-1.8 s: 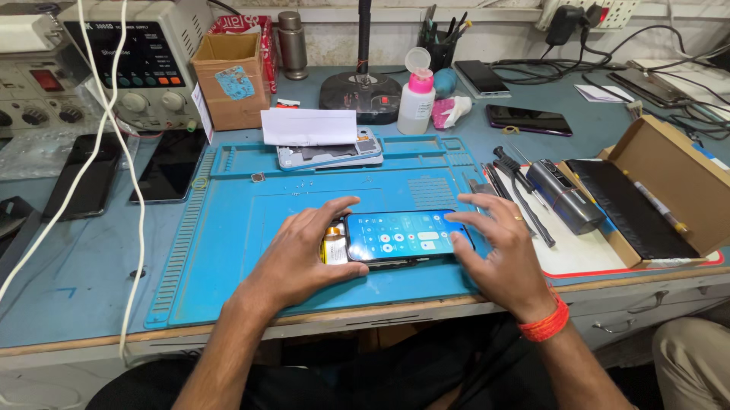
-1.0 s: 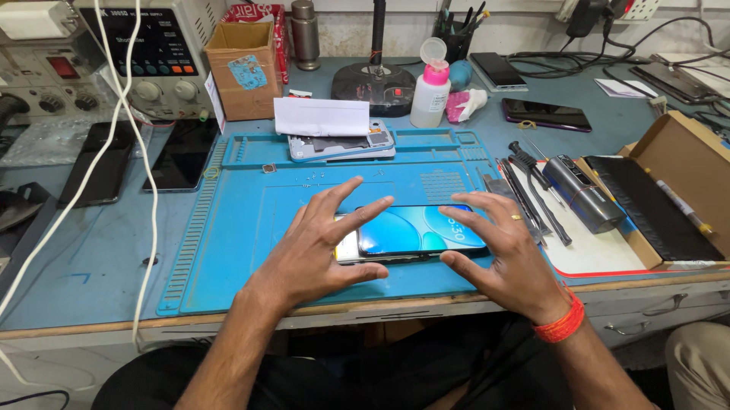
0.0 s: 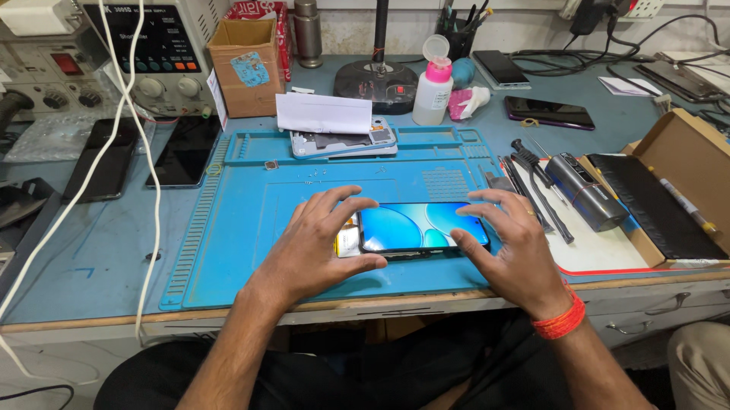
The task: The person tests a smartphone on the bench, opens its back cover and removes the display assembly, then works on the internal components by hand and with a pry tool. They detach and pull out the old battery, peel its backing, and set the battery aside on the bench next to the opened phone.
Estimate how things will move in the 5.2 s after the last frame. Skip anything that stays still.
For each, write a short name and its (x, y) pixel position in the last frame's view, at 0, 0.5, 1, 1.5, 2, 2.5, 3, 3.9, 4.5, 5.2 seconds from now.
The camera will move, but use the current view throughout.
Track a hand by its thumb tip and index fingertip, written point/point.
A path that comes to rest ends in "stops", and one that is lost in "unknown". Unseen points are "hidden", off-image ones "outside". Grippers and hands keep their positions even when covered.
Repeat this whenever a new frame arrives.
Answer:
right hand: (455, 234)/(465, 214) (458, 230)/(466, 213) (459, 229)/(467, 214) (460, 228)/(468, 215) (461, 228)/(468, 214) (465, 223)/(469, 211) (504, 205)/(480, 205) stops

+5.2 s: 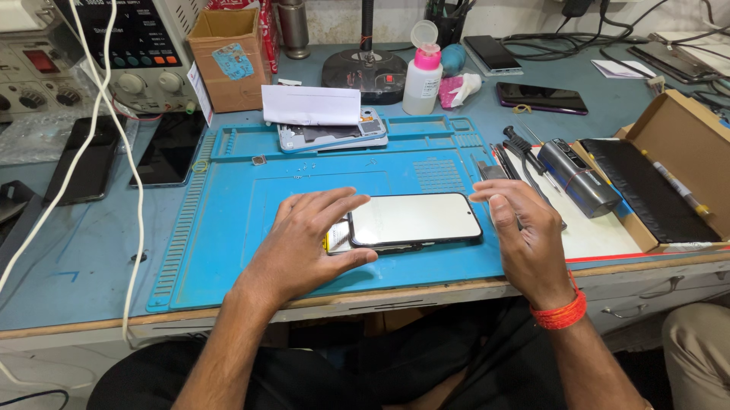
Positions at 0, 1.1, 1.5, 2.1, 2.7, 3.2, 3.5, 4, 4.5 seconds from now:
left hand: (376, 263)/(363, 201) (376, 264)/(360, 195) (377, 259)/(364, 194) (379, 264)/(379, 213) (378, 262)/(368, 189) (376, 259)/(360, 189) (376, 264)/(368, 191) (411, 275)/(406, 213) (408, 290)/(413, 227)

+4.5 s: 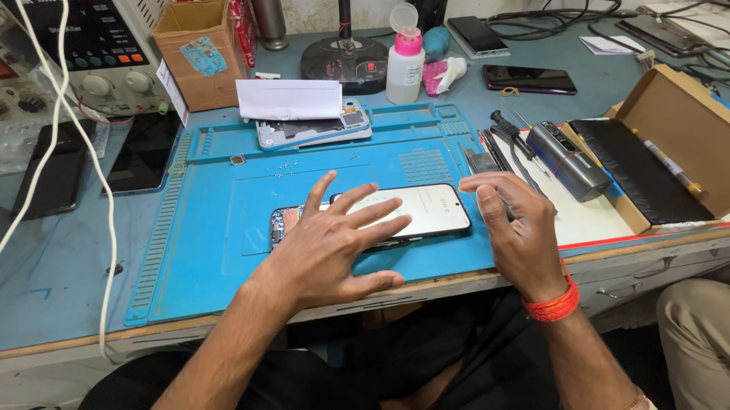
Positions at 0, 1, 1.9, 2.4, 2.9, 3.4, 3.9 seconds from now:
left hand: (400, 284)/(403, 219) (403, 271)/(399, 208) (379, 287)/(374, 221) (378, 274)/(368, 212) (378, 289)/(374, 226) (390, 281)/(387, 217) (400, 281)/(395, 217)

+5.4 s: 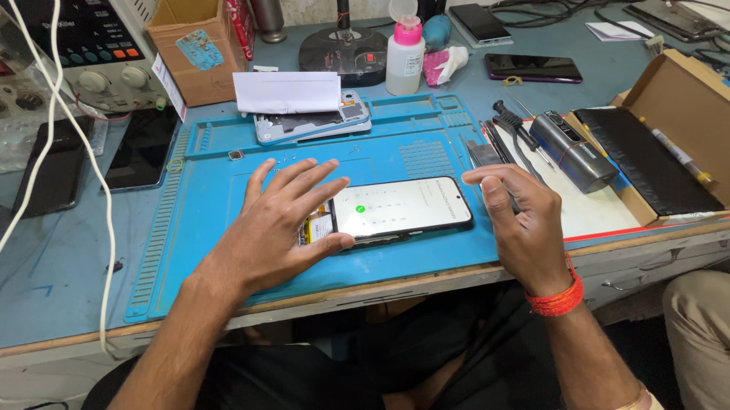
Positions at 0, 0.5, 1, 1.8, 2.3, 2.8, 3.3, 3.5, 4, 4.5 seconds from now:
opened phone body with battery: (321, 228) (321, 228) (321, 228) (342, 225) (346, 228) (341, 231) (341, 231) (341, 231) (341, 231) (347, 231)
left hand: (354, 246)/(347, 182) (352, 258)/(336, 215) (329, 255)/(316, 194) (335, 268)/(308, 171) (339, 270)/(308, 175) (390, 310)/(376, 259) outside/(575, 390) outside/(564, 383) (387, 273)/(346, 180) (334, 268)/(295, 182)
right hand: (486, 176)/(471, 178) (487, 176)/(472, 178) (489, 177)/(474, 179) (353, 192)/(324, 201) (349, 200)/(323, 204) (341, 202)/(329, 211) (340, 197)/(321, 209) (340, 202)/(327, 210) (333, 205)/(310, 201) (331, 205)/(331, 204)

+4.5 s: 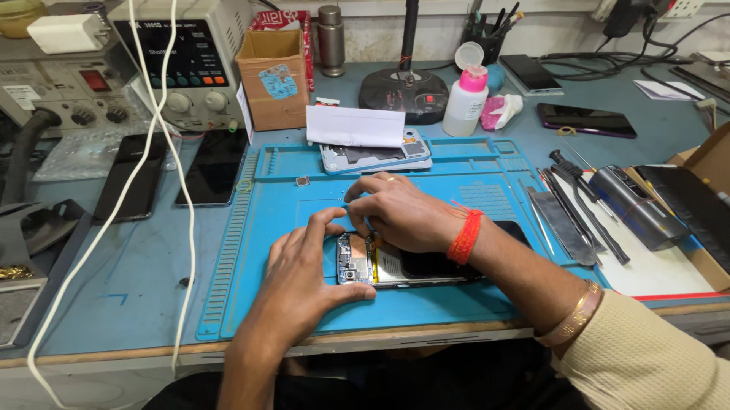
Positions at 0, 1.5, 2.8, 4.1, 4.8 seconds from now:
phone display assembly: (445, 262) (444, 259) (488, 203) (370, 103) (332, 77)
opened phone body with battery: (391, 263) (393, 262) (407, 256) (401, 267) (401, 267)
left hand: (375, 300)/(344, 210) (380, 295)/(345, 216) (375, 296)/(351, 221) (380, 132)/(345, 74) (347, 120)/(306, 37)
right hand: (374, 235)/(374, 234) (382, 248)/(370, 247) (496, 216)/(463, 179) (382, 104)/(377, 83) (366, 144)/(373, 138)

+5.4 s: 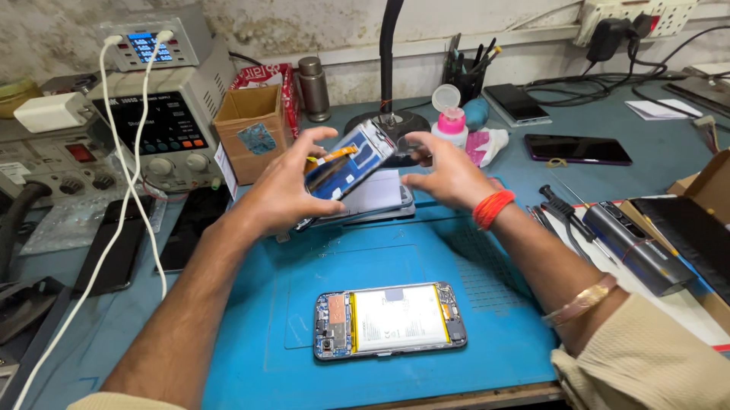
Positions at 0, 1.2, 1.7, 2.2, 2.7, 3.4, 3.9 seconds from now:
phone display assembly: (347, 169) (333, 211) stops
opened phone body with battery: (390, 321) (390, 315) (383, 312) (384, 316) (393, 310) (375, 314) (367, 236)
left hand: (339, 214)/(332, 135) (363, 372)/(359, 259) (372, 358)/(352, 250) (377, 358)/(342, 229) (374, 357)/(341, 231) (308, 217)/(368, 237) (332, 180)/(392, 188)
right hand: (400, 181)/(405, 135) (420, 294)/(402, 253) (395, 293)/(377, 279) (367, 284)/(361, 282) (436, 354)/(402, 259) (425, 319)/(396, 281) (422, 206)/(410, 174)

